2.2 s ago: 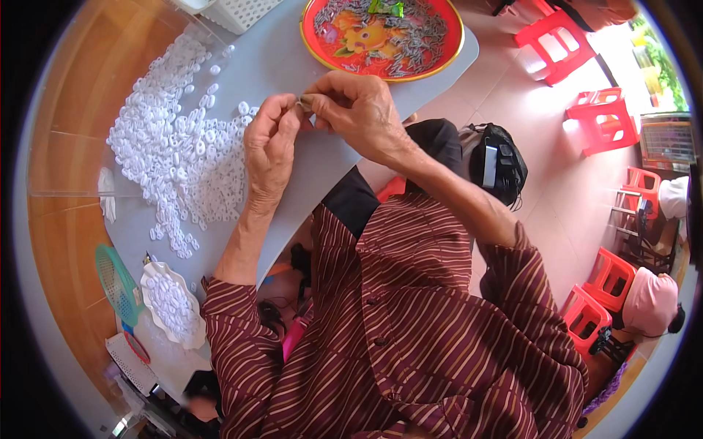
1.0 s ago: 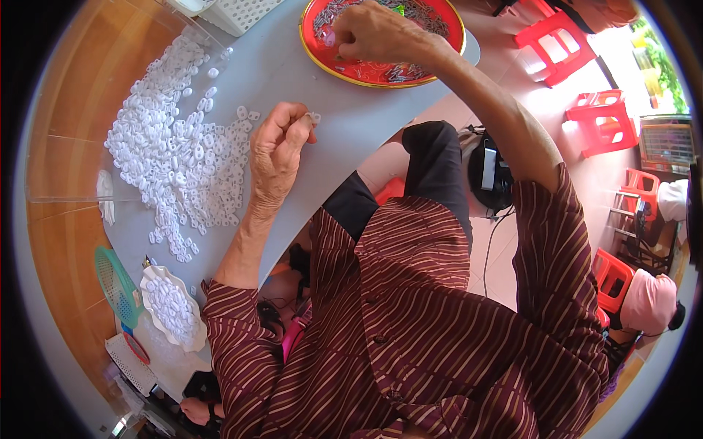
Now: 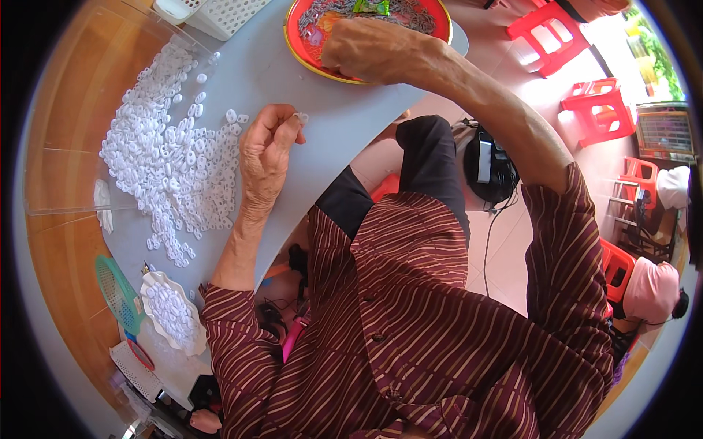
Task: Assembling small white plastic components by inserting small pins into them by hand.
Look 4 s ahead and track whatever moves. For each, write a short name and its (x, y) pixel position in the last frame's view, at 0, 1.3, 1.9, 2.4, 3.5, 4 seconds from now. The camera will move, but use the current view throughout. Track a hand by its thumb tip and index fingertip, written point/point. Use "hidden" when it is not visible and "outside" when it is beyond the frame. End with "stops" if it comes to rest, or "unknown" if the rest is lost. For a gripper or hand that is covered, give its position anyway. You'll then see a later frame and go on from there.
small white plastic piece with holes: (301, 119) (307, 121) (306, 115) (307, 114) (314, 104) (305, 105)
left hand: (297, 119)/(298, 122) (295, 120)/(298, 122) (296, 116)/(303, 114) (300, 119)/(304, 111) (263, 95)/(270, 91) (239, 104)/(231, 110)
right hand: (339, 64)/(344, 61) (312, 110)/(309, 90) (310, 109)/(310, 105) (303, 96)/(308, 100) (316, 103)/(315, 99) (306, 110)/(308, 106)

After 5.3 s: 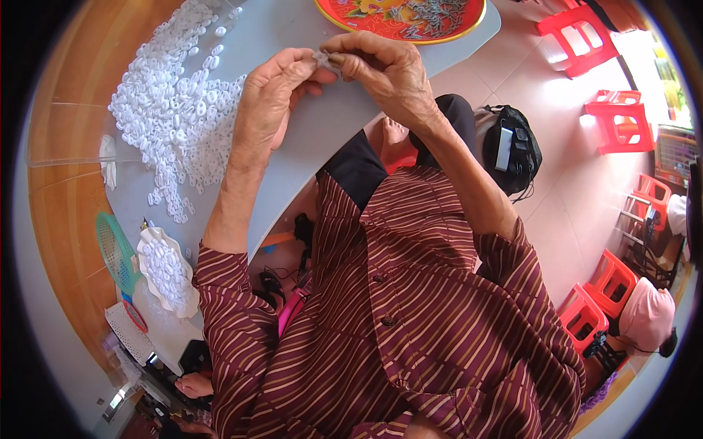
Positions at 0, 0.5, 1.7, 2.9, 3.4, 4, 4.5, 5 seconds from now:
white oval plastic cover: (320, 57) (316, 50) (328, 53) (331, 71) (331, 53) hidden hidden hidden
left hand: (306, 59)/(322, 59) (308, 54)/(321, 55) (315, 54)/(325, 58) (318, 64)/(322, 67) (321, 64)/(324, 71) (342, 75)/(341, 78) stops
right hand: (335, 60)/(328, 45) (337, 65)/(331, 40) (339, 62)/(335, 43) (330, 81)/(333, 67) (336, 58)/(329, 49) (211, 22)/(214, 23) (251, 55)/(255, 54) (271, 64)/(266, 63)

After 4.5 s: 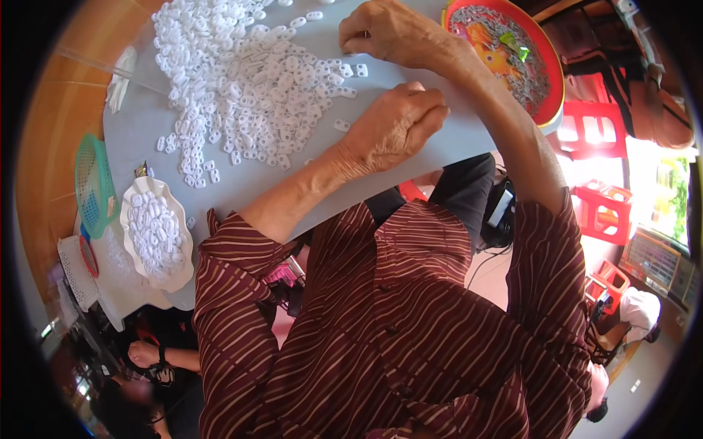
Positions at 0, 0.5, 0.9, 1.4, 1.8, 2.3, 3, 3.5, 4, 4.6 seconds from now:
small white plastic piece with holes: (361, 70) (362, 73) (422, 54) (434, 78) (440, 96) (433, 92) (431, 95) (431, 95) (430, 93) (448, 108)
small metal pin: hidden hidden hidden hidden hidden hidden hidden hidden (453, 57) (439, 105)
left hand: (441, 117)/(438, 113) (440, 114)/(436, 112) (413, 68)/(417, 85) (419, 76)/(423, 79) (410, 74)/(421, 95) (412, 76)/(420, 84) (413, 82)/(417, 89) (411, 83)/(419, 87) (412, 79)/(417, 88) (432, 96)/(436, 104)
right hand: (351, 41)/(352, 41) (366, 61)/(359, 56) (429, 49)/(420, 47) (439, 77)/(433, 71) (435, 87)/(431, 75) (497, 61)/(494, 49) (497, 52)/(496, 54) (469, 58)/(477, 56) (469, 66)/(463, 54) (447, 107)/(454, 83)

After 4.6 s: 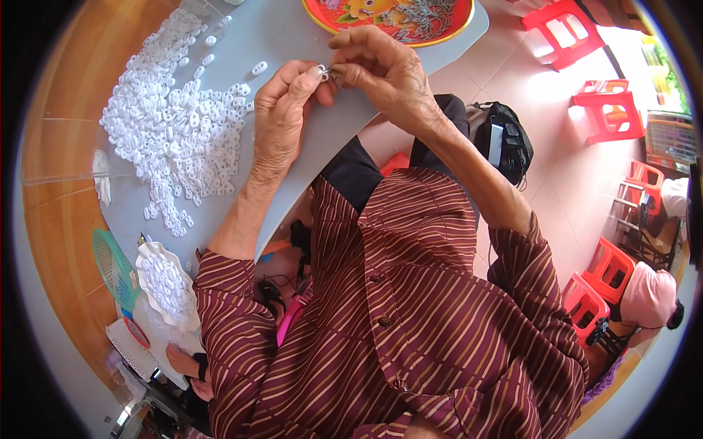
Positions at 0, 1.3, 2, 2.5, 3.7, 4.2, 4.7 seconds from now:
small white plastic piece with holes: (323, 72) (328, 76) (331, 78) (326, 73) (327, 71) (328, 67) (340, 63)
left hand: (315, 70)/(329, 74) (323, 75)/(336, 81) (325, 83)/(331, 85) (322, 76)/(332, 78) (322, 75)/(334, 76) (324, 70)/(337, 72) (295, 61)/(301, 65)
right hand: (339, 70)/(334, 46) (344, 74)/(344, 47) (342, 76)/(339, 59) (340, 75)/(338, 69) (339, 62)/(337, 55) (334, 67)/(335, 64) (347, 66)/(345, 62)

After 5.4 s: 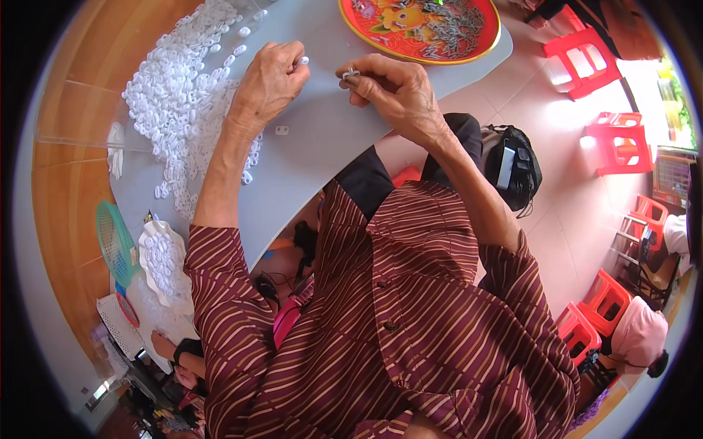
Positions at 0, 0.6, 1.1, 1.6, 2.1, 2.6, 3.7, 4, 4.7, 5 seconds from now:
small white plastic piece with holes: (350, 75) (344, 72) (344, 80) (343, 79) (346, 80) (345, 82) (350, 89) (346, 74) hidden hidden
white oval plastic cover: (303, 60) (341, 63) (336, 61) (339, 63) (344, 69) (343, 73) (349, 87) (344, 71) hidden hidden
left hand: (299, 66)/(290, 67) (325, 62)/(338, 66) (324, 65)/(334, 76) (324, 64)/(336, 76) (332, 69)/(338, 77) (327, 69)/(330, 75) (334, 80)/(333, 90) (332, 72)/(331, 78) (394, 109)/(377, 108) (393, 119)/(373, 114)
right hand: (355, 80)/(347, 78) (352, 76)/(350, 75) (352, 83)/(350, 72) (353, 81)/(351, 57) (357, 82)/(347, 60) (342, 96)/(342, 67) (346, 98)/(350, 80) (352, 80)/(346, 66) outside (264, 69)/(247, 70)

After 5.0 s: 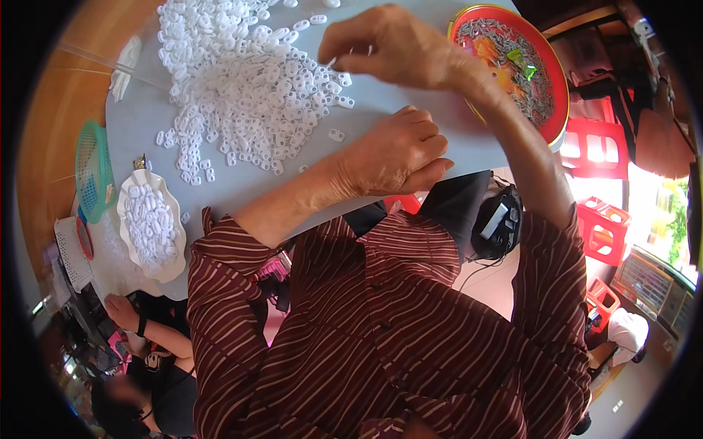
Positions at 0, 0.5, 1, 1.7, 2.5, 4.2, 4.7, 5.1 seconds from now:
small white plastic piece with holes: hidden hidden hidden hidden (399, 71) (415, 119) (414, 124) (414, 126)
left hand: (442, 168)/(428, 157) (443, 175)/(429, 163) (439, 163)/(424, 154) (440, 166)/(430, 153) (438, 145)/(427, 144) (412, 117)/(411, 125) (414, 126)/(407, 129) (415, 127)/(410, 129)
right hand: (343, 61)/(325, 53) (324, 74)/(310, 69) (372, 54)/(370, 44) (345, 75)/(340, 70) (408, 76)/(402, 67) (499, 79)/(498, 72) (491, 77)/(496, 66) (487, 85)/(490, 80)

